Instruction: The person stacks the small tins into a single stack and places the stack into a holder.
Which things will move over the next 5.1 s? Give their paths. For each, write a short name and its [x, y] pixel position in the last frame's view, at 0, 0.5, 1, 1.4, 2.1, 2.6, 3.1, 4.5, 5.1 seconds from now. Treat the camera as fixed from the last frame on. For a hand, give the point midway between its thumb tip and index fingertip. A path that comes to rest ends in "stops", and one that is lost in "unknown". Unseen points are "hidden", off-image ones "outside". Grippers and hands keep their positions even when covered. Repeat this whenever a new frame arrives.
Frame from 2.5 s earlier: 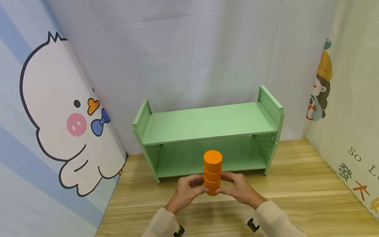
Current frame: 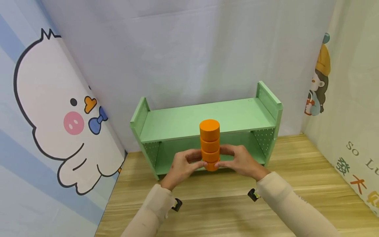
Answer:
stack of orange tins: [210, 145] [209, 139] [209, 133] [208, 127] [207, 120] [207, 118] [207, 115] [206, 108] [206, 106]
left hand: [204, 156] [204, 151] [203, 144] [203, 139] [201, 132] [201, 130] [202, 127] [200, 119] [200, 118]
right hand: [211, 155] [210, 150] [209, 143] [209, 138] [207, 132] [207, 130] [207, 127] [207, 119] [206, 118]

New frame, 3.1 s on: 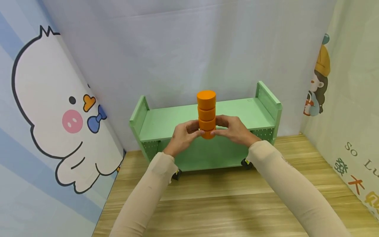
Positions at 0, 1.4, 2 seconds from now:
stack of orange tins: [207, 115] [205, 107] [205, 106]
left hand: [202, 126] [199, 118] [199, 117]
right hand: [207, 126] [206, 118] [206, 117]

